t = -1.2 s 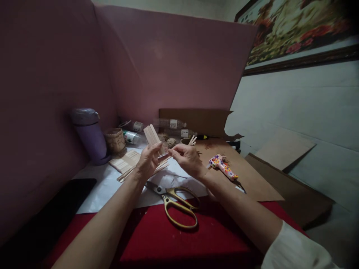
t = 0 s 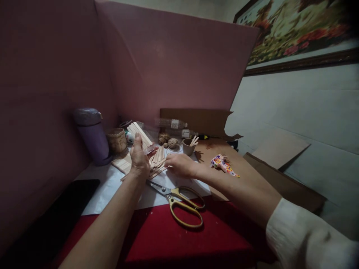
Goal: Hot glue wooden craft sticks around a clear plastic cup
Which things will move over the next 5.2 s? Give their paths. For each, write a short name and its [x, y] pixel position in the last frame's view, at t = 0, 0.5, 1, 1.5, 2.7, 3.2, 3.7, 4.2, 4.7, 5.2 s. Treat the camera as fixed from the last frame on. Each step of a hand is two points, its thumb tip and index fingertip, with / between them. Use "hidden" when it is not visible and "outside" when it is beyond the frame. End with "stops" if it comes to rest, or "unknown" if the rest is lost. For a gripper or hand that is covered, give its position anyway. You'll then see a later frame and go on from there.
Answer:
clear plastic cup with glued craft sticks: [144, 142] [141, 144] [146, 145] [163, 149] [167, 151] [167, 150] [167, 149] [166, 149] [169, 150] [176, 154]
wooden craft stick: [159, 172] [157, 172] [168, 174] [182, 160] [183, 179] [184, 182] stops
floral hot glue gun: [224, 164] [224, 164] [224, 164] [224, 164] [224, 164] [224, 164] [224, 163] [224, 159] [247, 142] [222, 151]
left hand: [139, 131]/[144, 135] [134, 133]/[142, 138] [140, 132]/[146, 138] [166, 141]/[167, 145] [169, 148]/[171, 150] [170, 148]/[171, 149] [169, 147]/[170, 148] [168, 147]/[170, 149] [171, 146]/[172, 149] [174, 145]/[180, 149]
right hand: [170, 168]/[168, 171] [165, 172]/[164, 173] [178, 165]/[177, 171] [185, 149]/[188, 147] [182, 168]/[180, 164] [192, 163]/[193, 165] [220, 168]/[227, 169] [222, 162]/[225, 166] [236, 149]/[245, 151] [220, 162]/[222, 171]

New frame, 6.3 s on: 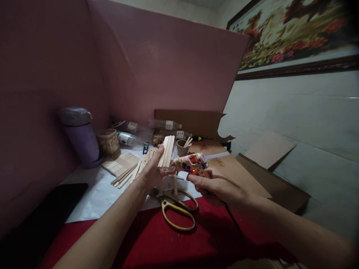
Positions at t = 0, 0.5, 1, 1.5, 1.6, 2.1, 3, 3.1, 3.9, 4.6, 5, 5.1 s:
floral hot glue gun: [192, 163] [191, 163] [191, 163] [191, 162] [191, 162] [191, 162] [192, 160] [192, 159] [194, 156] [197, 154] stops
right hand: [186, 175]/[203, 188] [185, 175]/[201, 186] [185, 175]/[201, 186] [185, 174]/[201, 187] [184, 174]/[201, 187] [186, 174]/[201, 187] [186, 170]/[200, 183] [186, 169]/[200, 182] [187, 167]/[200, 178] [189, 165]/[198, 173] [190, 164]/[199, 171] [190, 163]/[200, 171]

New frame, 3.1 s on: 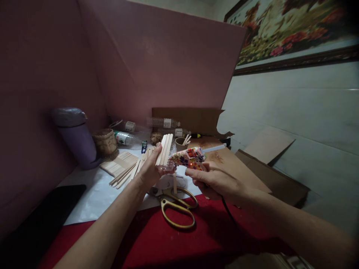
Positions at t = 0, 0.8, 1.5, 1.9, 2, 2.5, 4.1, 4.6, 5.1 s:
floral hot glue gun: [189, 157] [191, 154] [194, 152] [194, 151] [195, 150] [195, 149] [214, 147] [215, 162] [222, 166]
left hand: [163, 145]/[174, 149] [163, 146]/[174, 150] [164, 148]/[175, 152] [164, 148]/[175, 151] [164, 147]/[175, 151] [165, 147]/[176, 152] [162, 147]/[173, 153] [160, 146]/[171, 154] [156, 146]/[168, 154]
right hand: [183, 168]/[198, 180] [185, 165]/[199, 176] [187, 163]/[197, 171] [187, 162]/[197, 169] [188, 161]/[198, 169] [188, 159]/[201, 168] [216, 152]/[216, 153] [217, 166]/[218, 165] [184, 170]/[183, 173]

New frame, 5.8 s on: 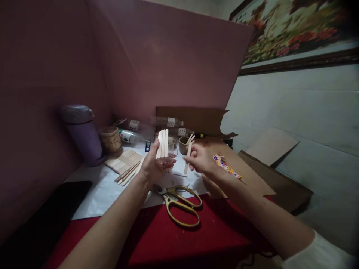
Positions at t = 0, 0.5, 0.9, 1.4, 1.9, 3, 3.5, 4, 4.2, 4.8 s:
clear plastic cup with glued craft sticks: [166, 149] [170, 149] [171, 151] [173, 153] [173, 153] [169, 150] stops
wooden craft stick: [188, 158] [186, 144] [185, 148] [184, 151] [183, 151] [193, 140] [179, 146] [185, 146] stops
left hand: [158, 141]/[171, 147] [167, 146]/[174, 145] [167, 148]/[174, 149] [170, 149]/[178, 149] [171, 150]/[178, 149] [164, 148]/[173, 152] [164, 146]/[172, 147] stops
right hand: [181, 158]/[184, 150] [181, 136]/[186, 131] [182, 140]/[185, 135] [182, 143]/[186, 138] [181, 143]/[186, 138] [188, 139]/[195, 141] [176, 153]/[179, 155] [178, 149]/[183, 149] stops

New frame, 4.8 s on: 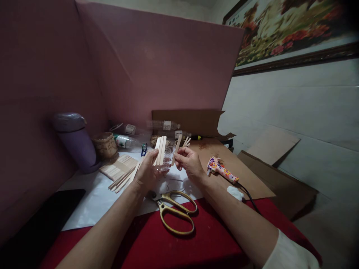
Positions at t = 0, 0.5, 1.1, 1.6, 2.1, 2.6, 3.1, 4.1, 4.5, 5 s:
clear plastic cup with glued craft sticks: [163, 153] [162, 153] [163, 154] [165, 157] [167, 158] [168, 158] [170, 158] [171, 159] [172, 160] [174, 163]
wooden craft stick: [177, 149] [187, 152] [179, 152] [177, 155] [176, 156] [176, 157] [175, 158] [176, 159] [177, 160] [179, 162]
left hand: [159, 150]/[165, 152] [159, 151]/[165, 151] [161, 151]/[164, 152] [163, 153]/[168, 154] [166, 154]/[170, 153] [166, 155]/[171, 154] [167, 155]/[172, 155] [172, 157]/[176, 157] [177, 162]/[176, 159] [179, 164]/[178, 160]
right hand: [173, 153]/[178, 154] [182, 144]/[185, 145] [179, 148]/[184, 140] [177, 149]/[183, 142] [176, 149]/[181, 143] [176, 149]/[180, 143] [176, 149]/[180, 143] [175, 150]/[180, 144] [174, 151]/[179, 144] [178, 151]/[182, 147]

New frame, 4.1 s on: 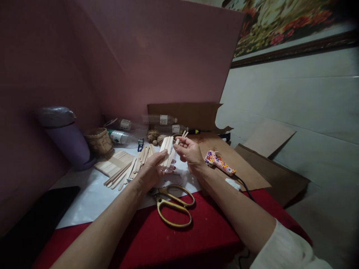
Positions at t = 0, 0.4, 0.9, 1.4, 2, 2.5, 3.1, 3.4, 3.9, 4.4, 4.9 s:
clear plastic cup with glued craft sticks: [168, 153] [169, 155] [170, 157] [171, 158] [172, 158] [173, 158] [172, 158] [172, 157] [171, 154] [160, 147] [159, 150]
wooden craft stick: [173, 153] [173, 154] [175, 157] [175, 158] [177, 158] [177, 157] [177, 158] [177, 157] [175, 154] [162, 145] [160, 145]
left hand: [168, 152]/[172, 152] [173, 156]/[173, 154] [176, 159]/[175, 155] [178, 160]/[176, 155] [178, 160]/[177, 155] [179, 160]/[178, 155] [179, 161]/[178, 155] [181, 160]/[176, 155] [180, 159]/[171, 150] [165, 149]/[163, 148] [157, 142]/[163, 144]
right hand: [171, 144]/[176, 138] [171, 145]/[176, 139] [174, 145]/[178, 141] [174, 144]/[179, 143] [176, 145]/[180, 141] [176, 144]/[181, 141] [176, 145]/[180, 141] [175, 141]/[179, 141] [174, 137]/[176, 146] unknown

